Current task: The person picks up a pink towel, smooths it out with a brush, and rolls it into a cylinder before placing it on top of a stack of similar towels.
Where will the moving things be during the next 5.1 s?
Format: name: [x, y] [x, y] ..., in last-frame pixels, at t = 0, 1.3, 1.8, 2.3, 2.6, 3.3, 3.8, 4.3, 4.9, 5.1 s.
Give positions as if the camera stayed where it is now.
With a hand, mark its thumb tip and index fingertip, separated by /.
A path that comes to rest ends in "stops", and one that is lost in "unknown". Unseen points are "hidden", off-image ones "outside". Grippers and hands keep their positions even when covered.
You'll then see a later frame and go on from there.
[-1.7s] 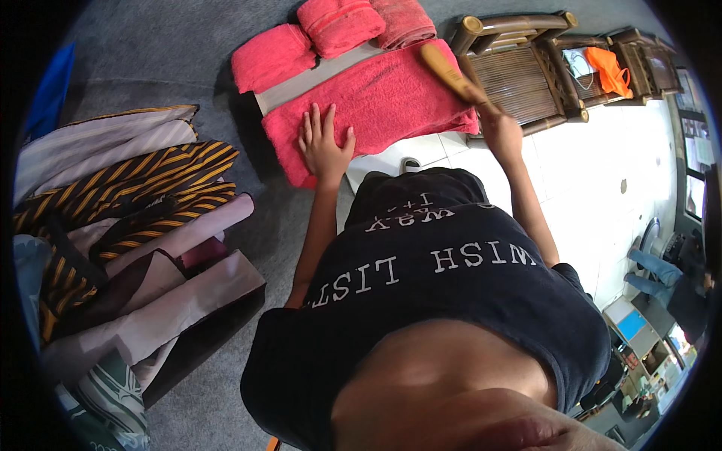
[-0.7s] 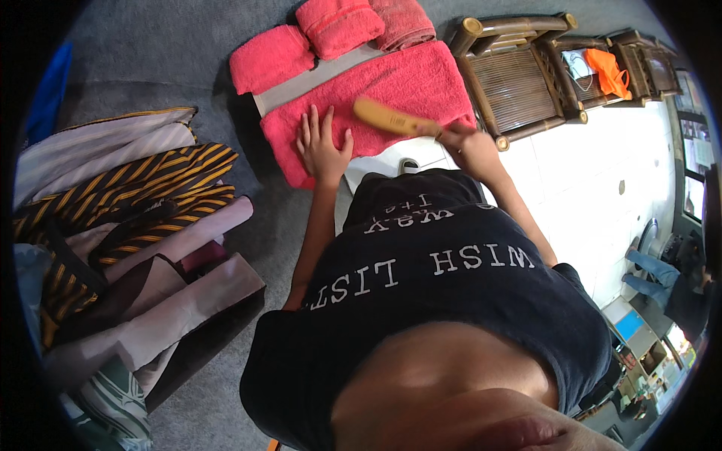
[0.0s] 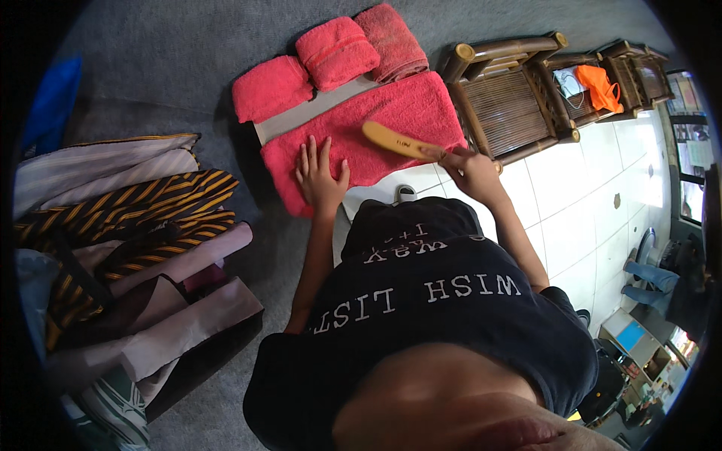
pink towel: [357, 133] [357, 133] [357, 133] [359, 144] [359, 146] [377, 148] [384, 143] [371, 139] [360, 185] [344, 232]
wooden brush: [404, 144] [458, 108] [492, 100] [417, 127] [421, 124] [448, 105] [452, 112] [427, 110] [408, 91] [377, 98]
left hand: [343, 162]/[327, 138] [342, 160]/[329, 137] [300, 167]/[290, 151] [292, 217]/[314, 208] [283, 218]/[295, 208] [342, 168]/[339, 158] [348, 160]/[334, 142] [345, 176]/[317, 182] [317, 212]/[305, 198] [305, 249]/[289, 226]
right hand: [447, 169]/[440, 164] [477, 148]/[476, 128] [487, 139]/[487, 138] [449, 161]/[449, 147] [453, 157]/[454, 146] [470, 146]/[475, 139] [472, 150]/[478, 144] [457, 144]/[460, 134] [440, 117]/[450, 106] [411, 112]/[422, 100]

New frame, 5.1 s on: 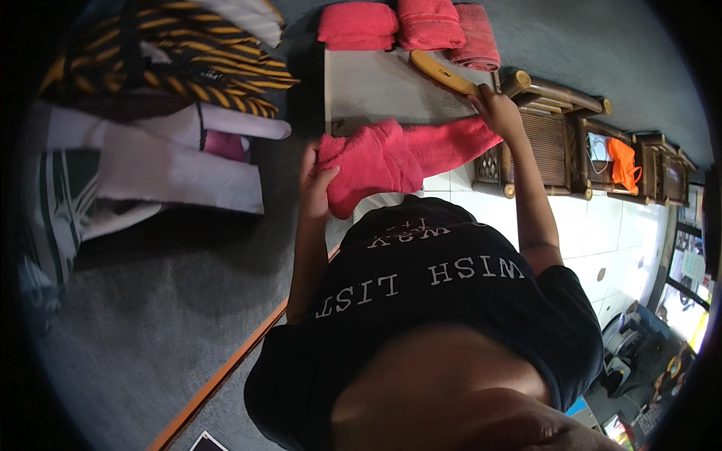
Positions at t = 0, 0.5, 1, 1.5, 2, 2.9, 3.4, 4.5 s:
pink towel: [393, 156] [380, 176] [351, 235] [359, 231] [402, 203] [502, 108] [506, 112] [446, 78]
wooden brush: [444, 76] [391, 58] [401, 65] stops
left hand: [336, 167]/[329, 141] [339, 201]/[338, 167] [328, 235]/[350, 218] [334, 228]/[359, 216] [375, 203]/[405, 187] [403, 79]/[416, 68] [420, 96]/[422, 73] [354, 78]/[368, 63]
right hand: [470, 98]/[481, 93] [419, 70]/[426, 62] [369, 155]/[361, 157] [417, 222]/[410, 210] [462, 177]/[436, 169] [579, 105]/[579, 95] [588, 110]/[588, 99] [549, 57]/[546, 47]

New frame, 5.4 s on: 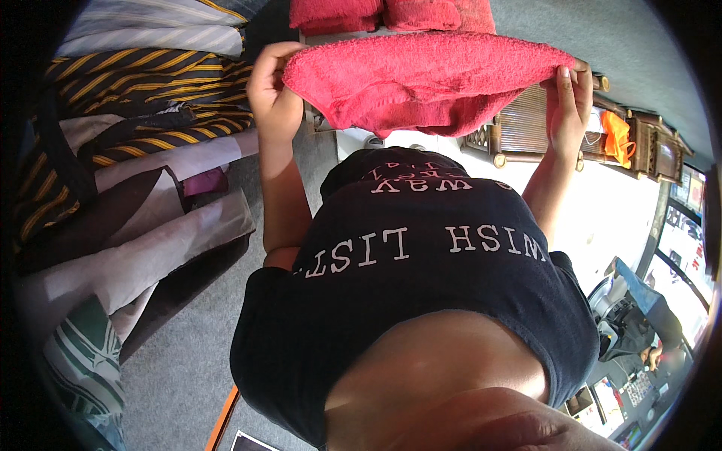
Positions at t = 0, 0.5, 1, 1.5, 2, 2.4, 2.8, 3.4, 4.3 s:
pink towel: [420, 79] [407, 86] [419, 84] [402, 97] [404, 91] [402, 94] [402, 94] [402, 94] [400, 87]
wooden brush: [387, 48] [387, 48] [387, 48] [387, 48] [387, 48] [378, 48] [375, 45] [391, 66] [462, 89]
left hand: [304, 64]/[302, 54] [298, 86]/[313, 79] [318, 92]/[324, 71] [298, 99]/[302, 87] [337, 67]/[333, 61] [377, 96]/[377, 71] [380, 100]/[378, 71] [382, 102]/[373, 72] [373, 130]/[368, 110]
right hand: [563, 71]/[558, 60] [548, 63]/[537, 49] [535, 61]/[551, 37] [517, 94]/[517, 82] [472, 73]/[480, 67] [436, 67]/[425, 46] [429, 59]/[419, 42] [435, 102]/[436, 81] [456, 132]/[471, 130]

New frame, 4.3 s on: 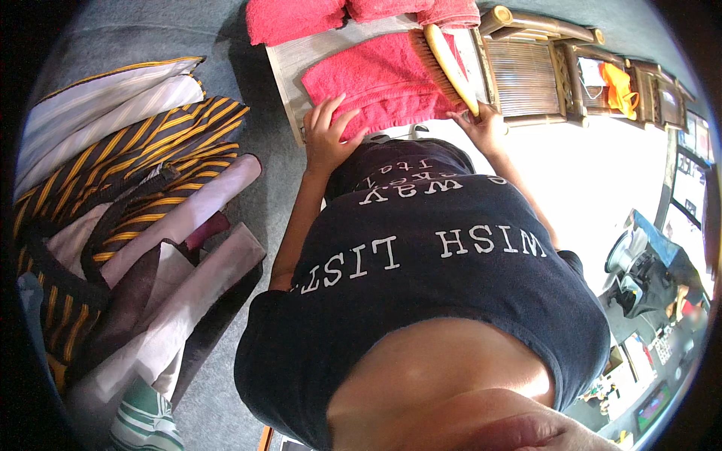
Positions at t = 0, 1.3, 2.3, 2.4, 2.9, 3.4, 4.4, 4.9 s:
wooden brush: [449, 70] [465, 66] [465, 69] [437, 74] [491, 71] [465, 91] [444, 100] [415, 69]
left hand: [364, 129]/[355, 111] [357, 141]/[351, 126] [375, 97]/[355, 60] [375, 97]/[354, 60] unknown
right hand: [450, 115]/[466, 110] [470, 113]/[478, 108] [489, 118]/[482, 96] [474, 122]/[462, 99] [506, 118]/[501, 93] [491, 129]/[477, 108] [478, 87]/[483, 78] [456, 56]/[451, 30]

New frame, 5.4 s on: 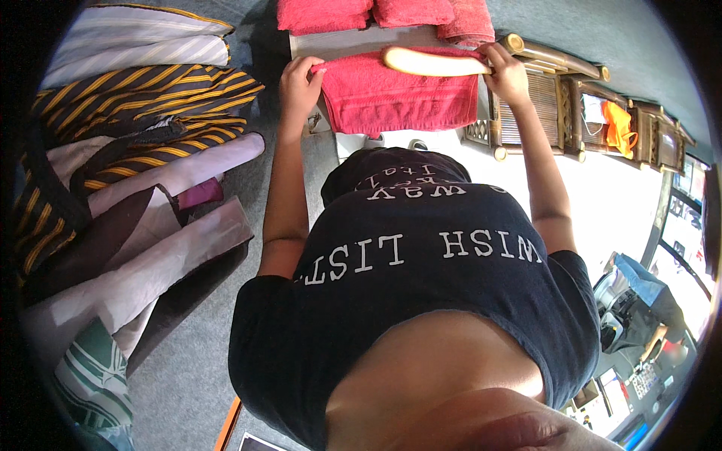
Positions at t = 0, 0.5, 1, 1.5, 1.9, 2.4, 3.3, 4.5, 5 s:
pink towel: [399, 95] [395, 65] [392, 88] [384, 86] [414, 77] [414, 77] [407, 93] [407, 82] [405, 70]
wooden brush: [437, 64] [469, 10] [459, 84] [435, 102] [395, 80] [481, 88] [429, 64] [453, 25] [487, 19]
left hand: [324, 69]/[321, 64] [301, 19]/[299, 10] [322, 89]/[325, 80] [348, 107]/[346, 91] [380, 96]/[365, 63] unknown
right hand: [482, 67]/[481, 52] [503, 25]/[504, 10] [494, 97]/[491, 81] [463, 125]/[467, 105] [432, 123]/[427, 95] [491, 137]/[486, 112] [474, 84]/[471, 67] [491, 60]/[488, 42] [500, 38]/[497, 23]

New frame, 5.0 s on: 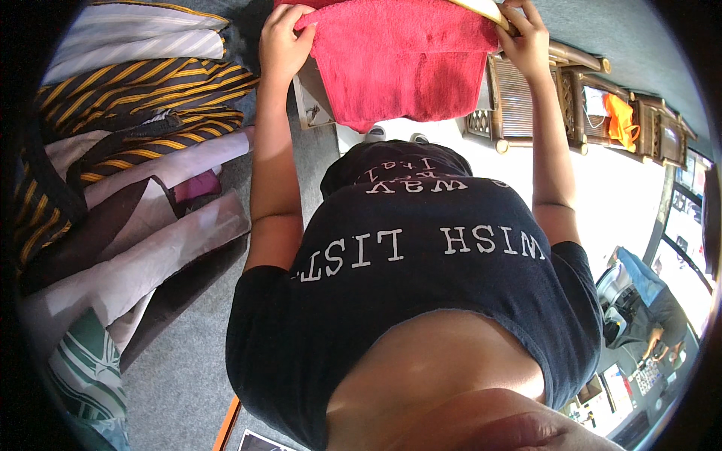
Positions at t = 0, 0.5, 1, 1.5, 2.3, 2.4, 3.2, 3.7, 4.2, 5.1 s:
pink towel: [400, 59] [401, 85] [398, 85] [401, 89] [401, 92] [402, 90] [398, 76] [401, 68] [397, 66] [397, 89]
wooden brush: [483, 8] [442, 61] [457, 56] [440, 82] [431, 61] [430, 47] [440, 16] [446, 7] [450, 6] [434, 103]
left hand: [314, 24]/[311, 13] [329, 80]/[328, 69] [367, 96]/[361, 82] [389, 100]/[376, 65] [340, 89]/[338, 61] [340, 87]/[337, 65] [325, 56]/[321, 43] [322, 35]/[317, 25] [321, 28]/[318, 18] [354, 129]/[344, 112]
right hand: [497, 26]/[493, 11] [492, 84]/[488, 69] [470, 111]/[477, 92] [472, 128]/[456, 103] [462, 89]/[464, 70] [464, 79]/[464, 61] [475, 51]/[476, 37] [483, 34]/[482, 18] [483, 32]/[482, 18] [474, 121]/[472, 103]

